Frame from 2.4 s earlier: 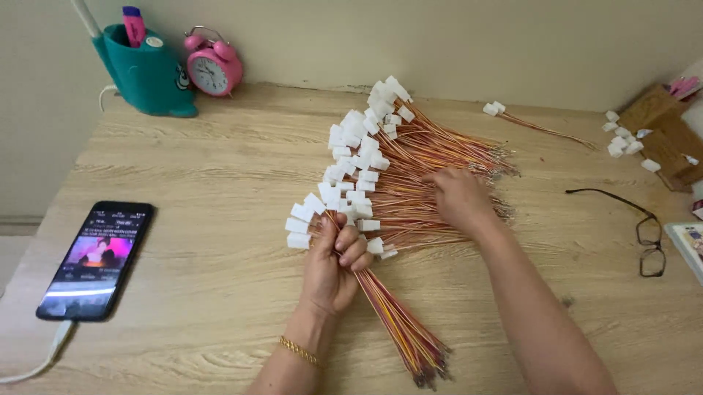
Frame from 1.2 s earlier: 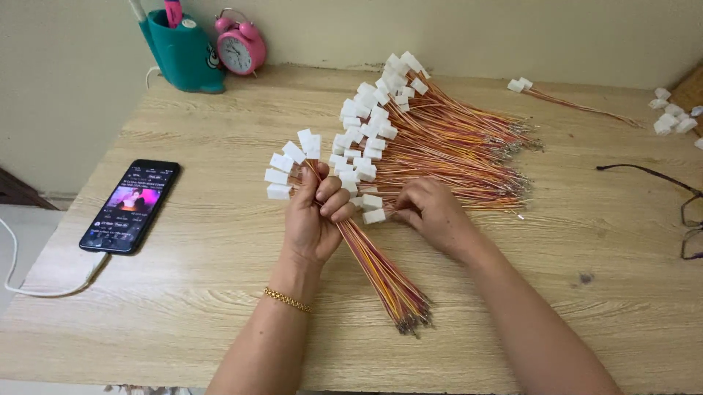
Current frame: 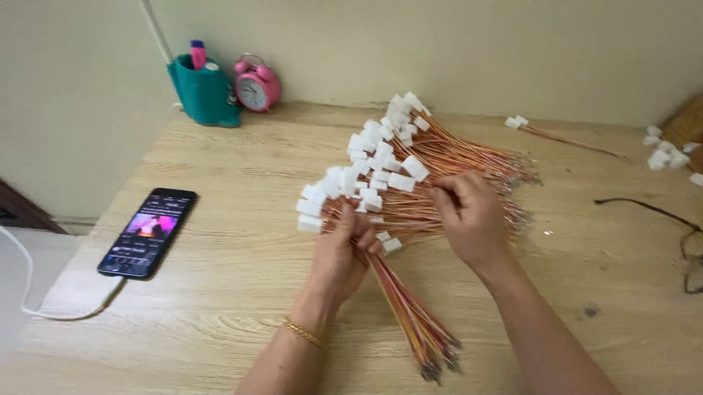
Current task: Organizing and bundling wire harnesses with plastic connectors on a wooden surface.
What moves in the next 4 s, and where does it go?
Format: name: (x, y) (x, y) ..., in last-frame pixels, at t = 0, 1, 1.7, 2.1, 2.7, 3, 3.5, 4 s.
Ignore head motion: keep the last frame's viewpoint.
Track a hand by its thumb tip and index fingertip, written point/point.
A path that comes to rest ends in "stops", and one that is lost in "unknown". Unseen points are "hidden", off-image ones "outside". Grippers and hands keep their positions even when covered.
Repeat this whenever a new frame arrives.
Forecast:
thick bundle of orange wires with white connectors: (368, 255) (382, 274) (371, 280) (349, 268) (340, 265) (336, 261) (339, 262) (343, 262)
left hand: (347, 206)/(359, 202) (353, 222)/(373, 227) (356, 216)/(376, 225) (322, 207)/(342, 211) (313, 199)/(332, 204) (310, 196)/(329, 200) (315, 197)/(333, 201) (316, 198)/(336, 202)
right hand: (433, 192)/(432, 188) (454, 266)/(451, 261) (484, 255)/(498, 271) (503, 248)/(512, 265) (431, 225)/(430, 219) (430, 238)/(427, 229) (426, 232)/(425, 225) (419, 235)/(422, 229)

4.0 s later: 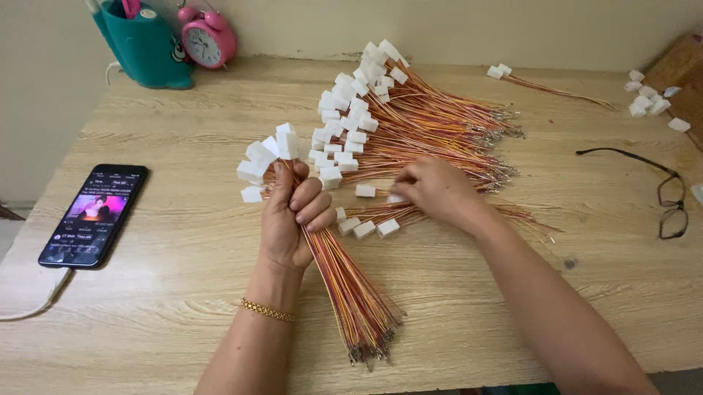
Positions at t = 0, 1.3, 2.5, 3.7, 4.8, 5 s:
thick bundle of orange wires with white connectors: (313, 233) (314, 233) (303, 229) (336, 234) (446, 206) (440, 211)
small bunch of wires with white connectors: (434, 197) (457, 173) (440, 220) (557, 96) hidden hidden
left hand: (278, 164)/(300, 167) (281, 164)/(304, 167) (267, 161)/(289, 163) (307, 157)/(335, 167) (452, 154)/(462, 183) (413, 155)/(436, 172)
right hand: (396, 198)/(399, 191) (434, 181)/(435, 169) (412, 234)/(410, 229) (556, 60)/(541, 64) (433, 162)/(418, 137) (462, 178)/(440, 144)

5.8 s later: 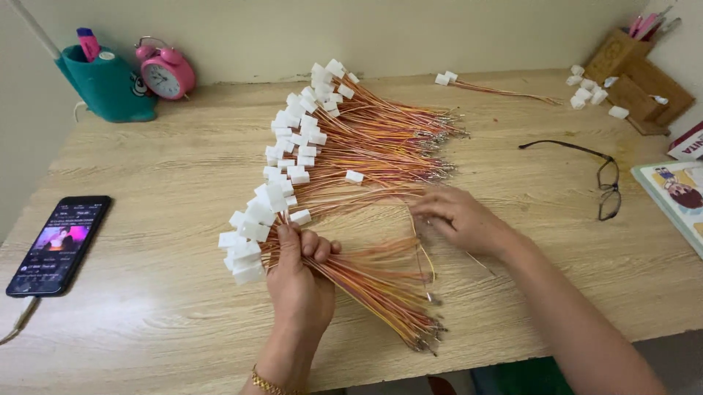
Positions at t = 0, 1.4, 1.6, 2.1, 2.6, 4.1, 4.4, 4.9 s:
thick bundle of orange wires with white connectors: (324, 269) (278, 305) (253, 315) (254, 322) (264, 316) (339, 263) (317, 279) (316, 280)
small bunch of wires with white connectors: (404, 192) (460, 125) (532, 104) (341, 209) (350, 208) hidden hidden hidden
left hand: (278, 227)/(296, 232) (235, 257)/(254, 264) (208, 267)/(224, 272) (202, 276)/(220, 281) (227, 263)/(243, 271) (290, 224)/(319, 228) (271, 244)/(287, 252) (274, 244)/(289, 253)
right hand: (431, 219)/(411, 211) (493, 81)/(487, 83) (564, 61)/(549, 74) (304, 213)/(307, 218) (313, 208)/(318, 219) (332, 243)/(306, 212) (379, 226)/(370, 220) (329, 214)/(332, 204)

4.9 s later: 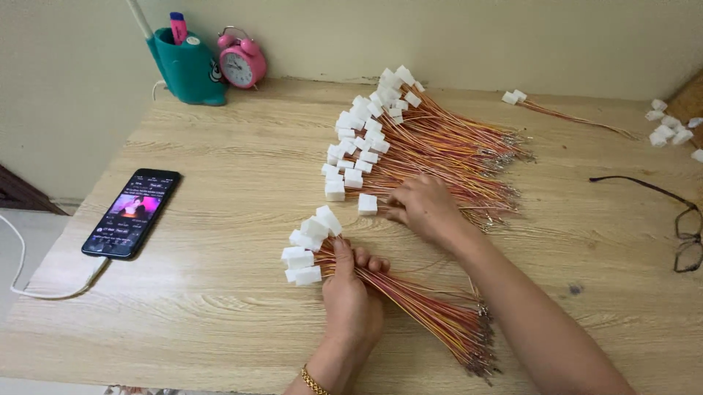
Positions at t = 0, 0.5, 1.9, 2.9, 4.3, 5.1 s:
thick bundle of orange wires with white connectors: (373, 280) (391, 238) (388, 216) (358, 247) (343, 235) (341, 234)
small bunch of wires with white connectors: (417, 208) (436, 175) hidden hidden hidden hidden
small bunch of wires with white connectors: hidden hidden hidden hidden (433, 169) (448, 170)
left hand: (336, 238)/(350, 249) (366, 198)/(381, 206) (347, 161)/(367, 170) (316, 189)/(333, 198) (310, 177)/(327, 186) (309, 180)/(327, 186)
right hand: (386, 216)/(389, 207) (409, 172)/(406, 173) (458, 219)/(468, 229) (463, 190)/(462, 185) (397, 170)/(397, 161) (418, 169)/(416, 160)

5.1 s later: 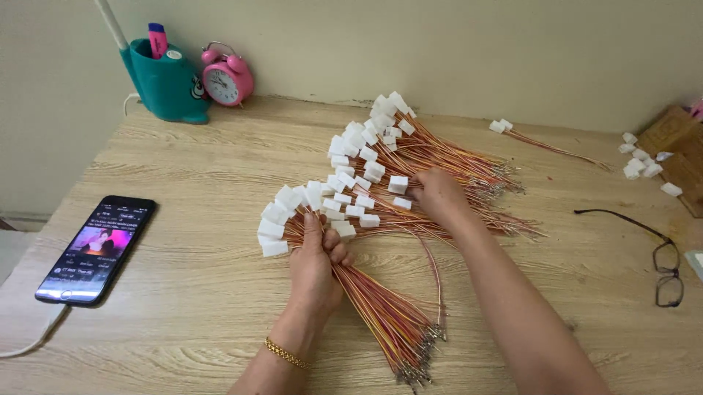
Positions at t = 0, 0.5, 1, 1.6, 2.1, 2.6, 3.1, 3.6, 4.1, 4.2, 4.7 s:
thick bundle of orange wires with white connectors: (341, 272) (342, 274) (338, 276) (338, 271) (351, 267) (401, 259) (397, 256) (399, 256) (401, 255) (398, 257) (407, 265)
small bunch of wires with white connectors: (445, 200) (573, 115) (492, 177) (425, 228) (479, 172) hidden hidden hidden hidden hidden hidden
left hand: (306, 214)/(325, 220) (309, 214)/(324, 224) (306, 214)/(320, 228) (302, 210)/(323, 221) (329, 207)/(343, 218) (380, 205)/(417, 238) (404, 208)/(421, 217) (423, 231)/(427, 214) (417, 245)/(413, 213) (403, 234)/(404, 213) (407, 226)/(399, 221)
right hand: (415, 197)/(412, 188) (587, 75)/(574, 92) unknown

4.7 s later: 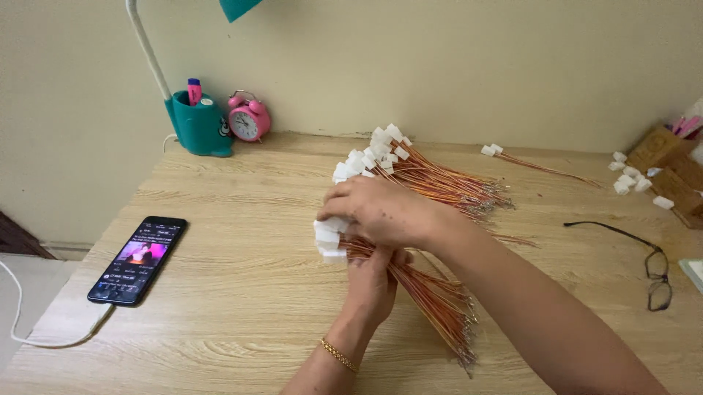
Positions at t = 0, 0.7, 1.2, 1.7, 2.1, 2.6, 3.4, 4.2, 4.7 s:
thick bundle of orange wires with white connectors: (395, 268) (361, 280) (360, 286) (359, 285) (358, 283) (358, 284) (356, 284) (363, 281) (360, 269)
small bunch of wires with white connectors: hidden (444, 228) (448, 215) (415, 195) (412, 203) (433, 197) (441, 214) (533, 122) (396, 202)
left hand: (397, 236)/(390, 232) (334, 229)/(344, 234) (333, 239)/(343, 239) (338, 237)/(345, 244) (336, 237)/(345, 242) (335, 236)/(342, 245) (332, 238)/(343, 239) (341, 231)/(348, 248) (342, 232)/(355, 232)
right hand: (342, 227)/(319, 220) (412, 231)/(409, 224) (413, 214)/(413, 206) (381, 190)/(382, 188) (373, 204)/(388, 202) (393, 189)/(408, 192) (413, 218)/(420, 214) (541, 80)/(535, 89) (373, 191)/(362, 182)

